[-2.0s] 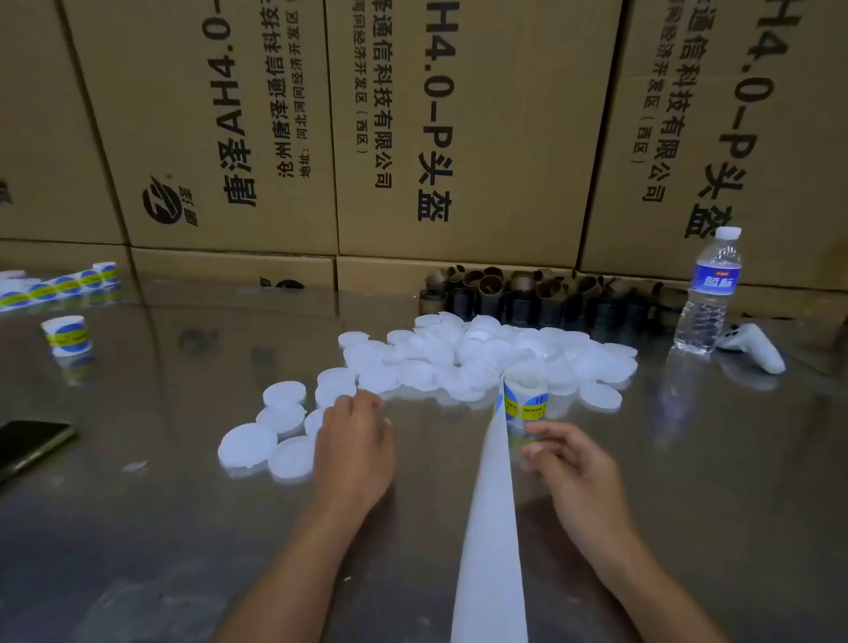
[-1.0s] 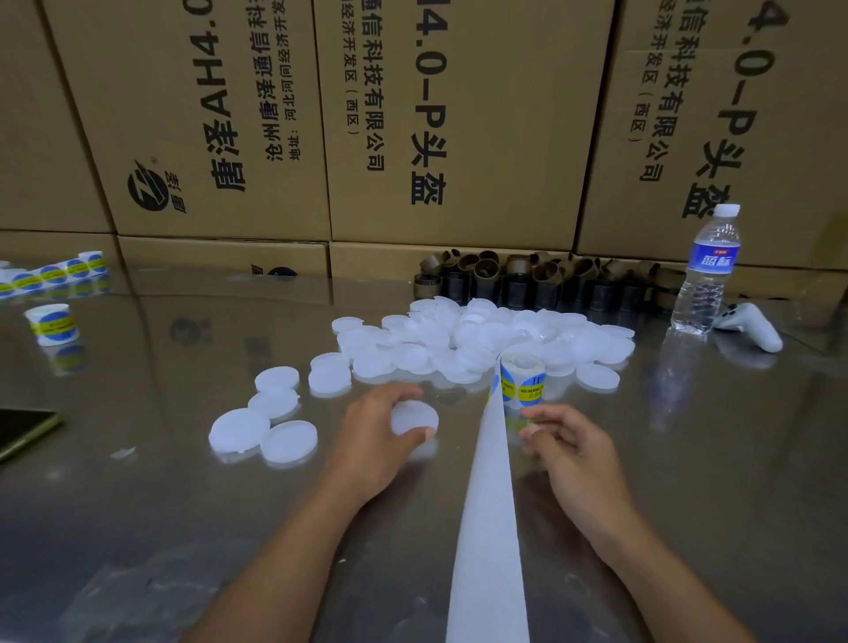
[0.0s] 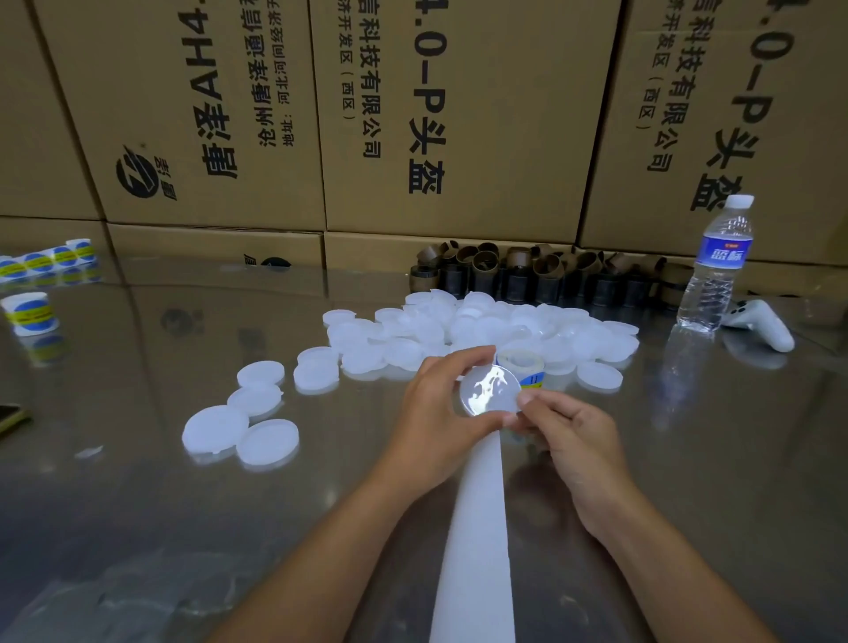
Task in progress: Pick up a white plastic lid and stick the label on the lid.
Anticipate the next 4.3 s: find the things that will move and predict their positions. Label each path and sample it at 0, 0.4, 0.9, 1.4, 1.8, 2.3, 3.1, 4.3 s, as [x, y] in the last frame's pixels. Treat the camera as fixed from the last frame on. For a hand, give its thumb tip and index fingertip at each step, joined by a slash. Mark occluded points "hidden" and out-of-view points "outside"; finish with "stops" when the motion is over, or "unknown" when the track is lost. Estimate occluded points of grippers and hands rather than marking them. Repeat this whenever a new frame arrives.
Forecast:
white plastic lid: [489, 391] [478, 391] [445, 383] [442, 390] [442, 393] [448, 405] [451, 429] [447, 434]
label roll with white backing strip: [522, 373] [522, 373] [518, 372] [515, 368] [525, 384] [525, 389] [505, 393] [500, 394]
round blue and yellow label: hidden hidden hidden hidden [555, 364] [523, 413] [492, 414] [486, 422]
round blue and yellow label: hidden hidden hidden hidden hidden [533, 374] [505, 377] [499, 379]
left hand: [511, 407]/[501, 348] [482, 363]/[504, 366] [447, 359]/[459, 348] [445, 363]/[455, 348] [450, 367]/[459, 352] [461, 380]/[470, 369] [481, 385]/[496, 391] [475, 391]/[494, 395]
right hand: [516, 396]/[509, 396] [500, 397]/[497, 399] [500, 394]/[483, 372] [501, 382]/[492, 356] [566, 363]/[566, 380] [521, 431]/[506, 421] [497, 408]/[507, 365] [492, 414]/[497, 402]

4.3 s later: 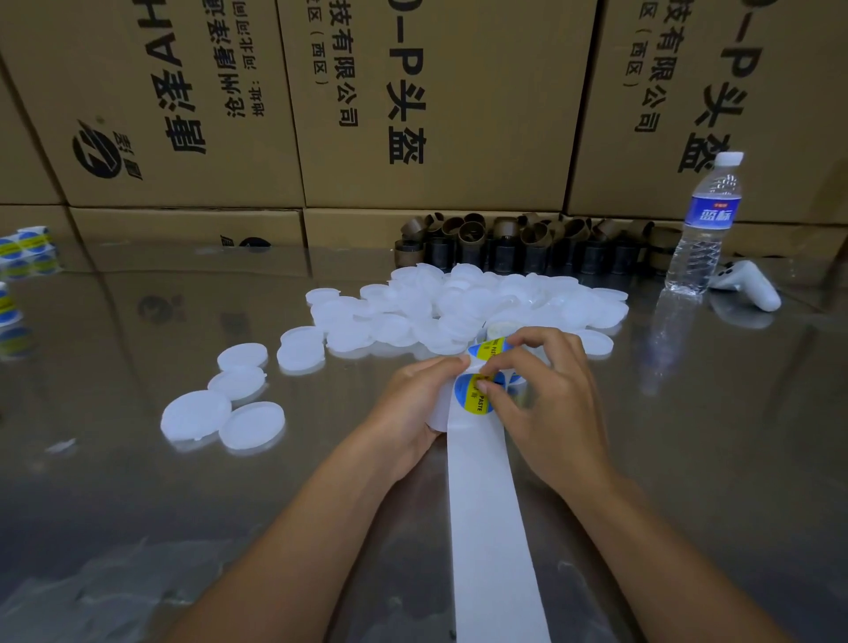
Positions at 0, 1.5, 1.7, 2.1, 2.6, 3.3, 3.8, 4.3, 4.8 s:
white plastic lid: [439, 407] [444, 371] [455, 379] [463, 391] [468, 394] [471, 396] [472, 395] [472, 388] [475, 372]
label roll with white backing strip: [492, 363] [509, 338] stops
round blue and yellow label: [478, 392] [524, 338] [508, 345] [470, 379] [473, 391] [472, 395] [473, 393] [472, 387] [475, 371]
left hand: [465, 362]/[485, 366] [423, 328]/[461, 334] [433, 330]/[478, 344] [429, 328]/[499, 357] [429, 328]/[519, 350] [447, 332]/[515, 358] [450, 332]/[517, 358] [475, 343]/[515, 349] [474, 340]/[503, 331]
right hand: [484, 385]/[488, 372] [523, 336]/[522, 307] [510, 338]/[523, 297] [472, 362]/[476, 349] [468, 372]/[458, 364] [474, 387]/[454, 364] [474, 391]/[452, 368] [474, 380]/[485, 322] [487, 346]/[490, 350]

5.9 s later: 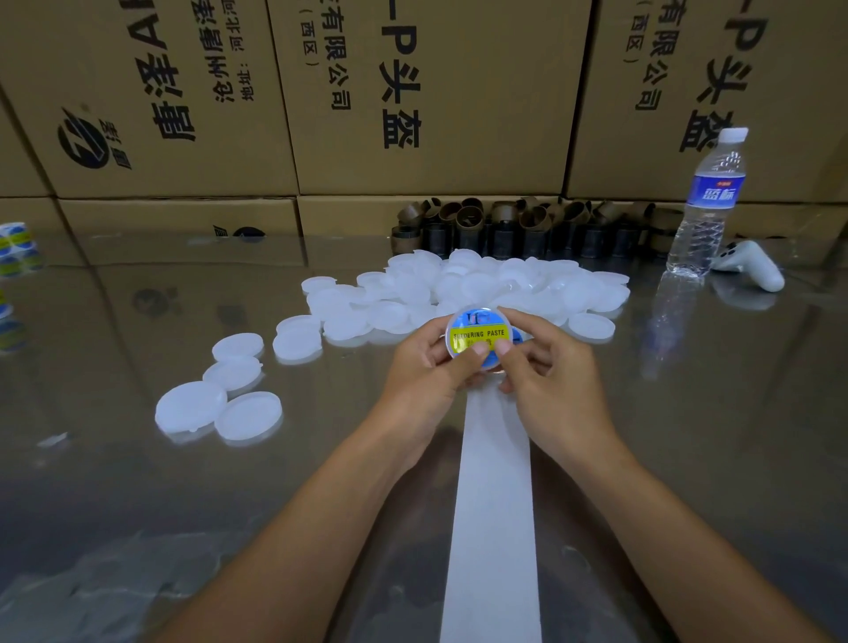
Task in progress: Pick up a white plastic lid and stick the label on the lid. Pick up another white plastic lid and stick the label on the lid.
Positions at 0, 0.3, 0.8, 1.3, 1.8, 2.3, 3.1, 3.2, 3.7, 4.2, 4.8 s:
white plastic lid: [478, 339] [478, 335] [608, 326] [638, 350] [632, 343] stops
white plastic lid: [297, 343] [297, 343] [297, 343] [297, 343] [304, 332] [336, 322] [505, 335] [500, 331] [462, 330] [437, 350] [446, 363]
label roll with white backing strip: [494, 382] [494, 382] [494, 382] [494, 382] [494, 382] [494, 382] [494, 382] [494, 382] [494, 382] [510, 333] [508, 331]
round blue and yellow label: [478, 338] [478, 333] [608, 325] [638, 348] [632, 341] stops
left hand: [485, 345]/[486, 320] [472, 334]/[471, 314] [438, 338]/[442, 324] [390, 340]/[402, 326] [325, 345]/[313, 331] [347, 329]/[322, 299] [516, 361]/[499, 272] [499, 338]/[480, 270] [449, 304]/[471, 293] [430, 326]/[444, 309] [479, 346]/[485, 342]
right hand: [495, 335]/[492, 303] [484, 344]/[491, 297] [622, 335]/[625, 302] [649, 367]/[665, 353] [631, 342]/[638, 312] [614, 338]/[611, 309] [532, 318]/[518, 326] [530, 318]/[515, 326] [507, 324]/[511, 340] [520, 346]/[534, 316] [512, 342]/[518, 323]

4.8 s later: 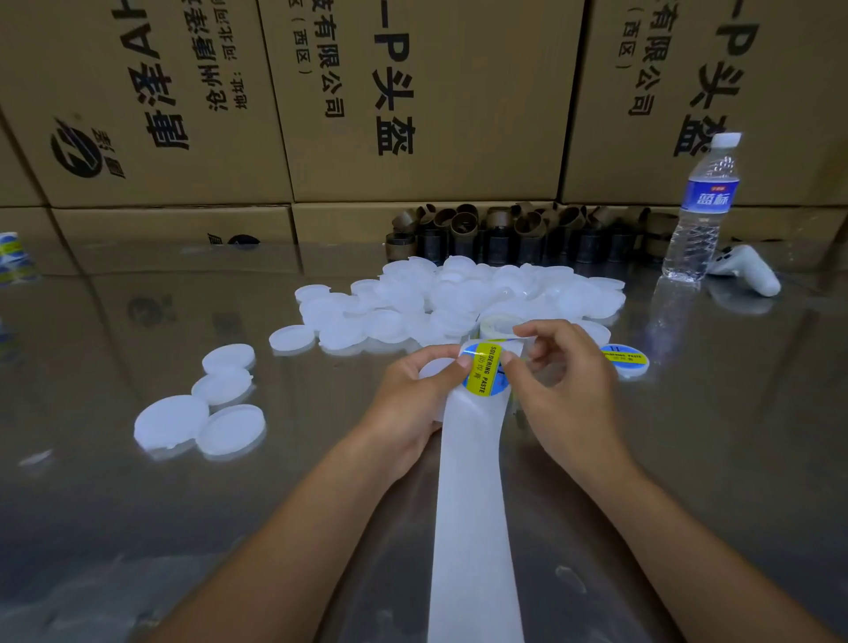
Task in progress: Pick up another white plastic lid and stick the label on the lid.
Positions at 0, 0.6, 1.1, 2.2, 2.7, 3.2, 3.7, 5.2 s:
white plastic lid: [436, 377] [442, 376] [442, 397] [427, 377] [438, 349] [472, 382] [477, 385] [476, 363]
label roll with white backing strip: [498, 345] [500, 342] [497, 342] [497, 342] [496, 405] stops
round blue and yellow label: [485, 369] [488, 373] [482, 380] [525, 346] [538, 294] [490, 365] [482, 385] [478, 362]
left hand: [472, 357]/[478, 353] [477, 359]/[491, 352] [468, 349]/[486, 354] [461, 346]/[465, 351] [418, 304]/[449, 304] [447, 320]/[502, 341] [443, 318]/[514, 350] [476, 333]/[497, 319]
right hand: [505, 353]/[511, 334] [499, 357]/[496, 339] [500, 365]/[491, 354] [548, 331]/[543, 341] [540, 317]/[551, 272] [502, 351]/[471, 337] [493, 369]/[455, 360] [493, 334]/[517, 326]

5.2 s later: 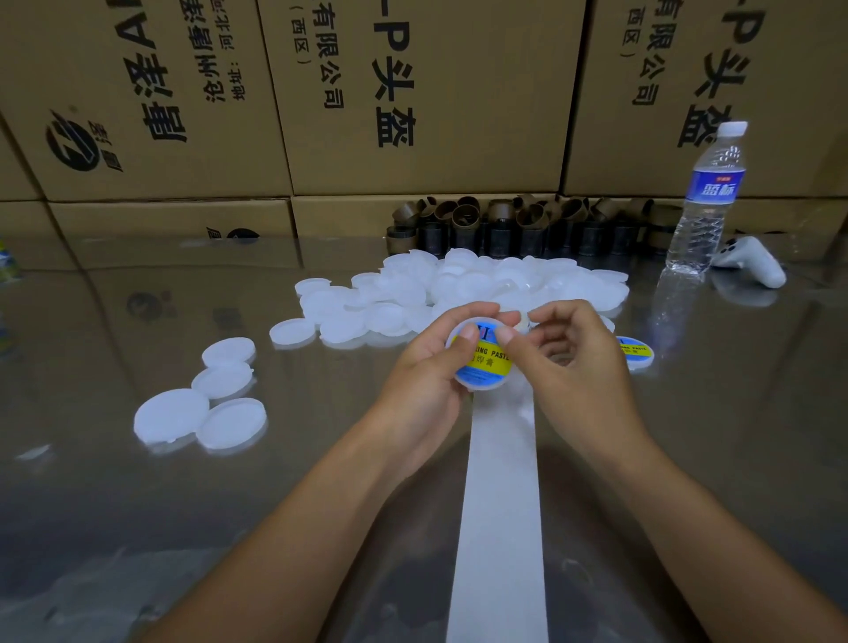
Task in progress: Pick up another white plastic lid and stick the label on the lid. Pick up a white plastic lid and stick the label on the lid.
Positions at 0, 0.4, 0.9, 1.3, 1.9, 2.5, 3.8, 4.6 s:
white plastic lid: [481, 354] [475, 358] [478, 349] [495, 332] [497, 324] [666, 352] hidden [669, 359]
white plastic lid: [386, 317] [386, 317] [386, 317] [386, 317] [386, 317] [386, 317] [396, 320] [478, 328]
round blue and yellow label: [482, 354] [475, 359] [481, 349] [495, 331] [497, 323] [666, 349] hidden [669, 356]
left hand: [480, 324]/[501, 310] [483, 325]/[493, 329] [473, 321]/[493, 327] [486, 346]/[496, 333] [490, 347]/[482, 322] [446, 350]/[447, 331] [392, 325]/[401, 338] [444, 305]/[474, 310]
right hand: [497, 325]/[522, 317] [480, 344]/[479, 360] [471, 361]/[475, 348] [514, 318]/[507, 313] [505, 334]/[512, 301] [676, 347]/[693, 358] [607, 349]/[601, 308] [505, 328]/[499, 317]

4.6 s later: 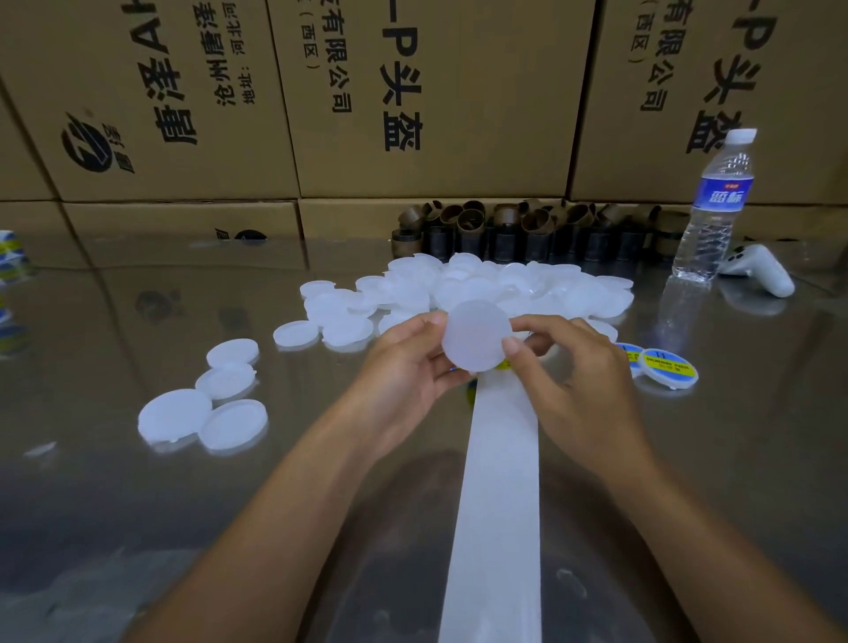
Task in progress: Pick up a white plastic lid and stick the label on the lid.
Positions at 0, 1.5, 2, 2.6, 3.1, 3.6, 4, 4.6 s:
white plastic lid: [477, 335] [404, 361] [425, 380] hidden hidden hidden [432, 392] [428, 395]
label roll with white backing strip: [501, 379] [499, 346] [501, 348] hidden hidden hidden [492, 357] [494, 357]
left hand: [445, 311]/[475, 317] [420, 341]/[424, 326] [459, 339]/[467, 351] unknown
right hand: [504, 336]/[499, 324] [500, 370]/[504, 350] [487, 357]/[453, 374] unknown

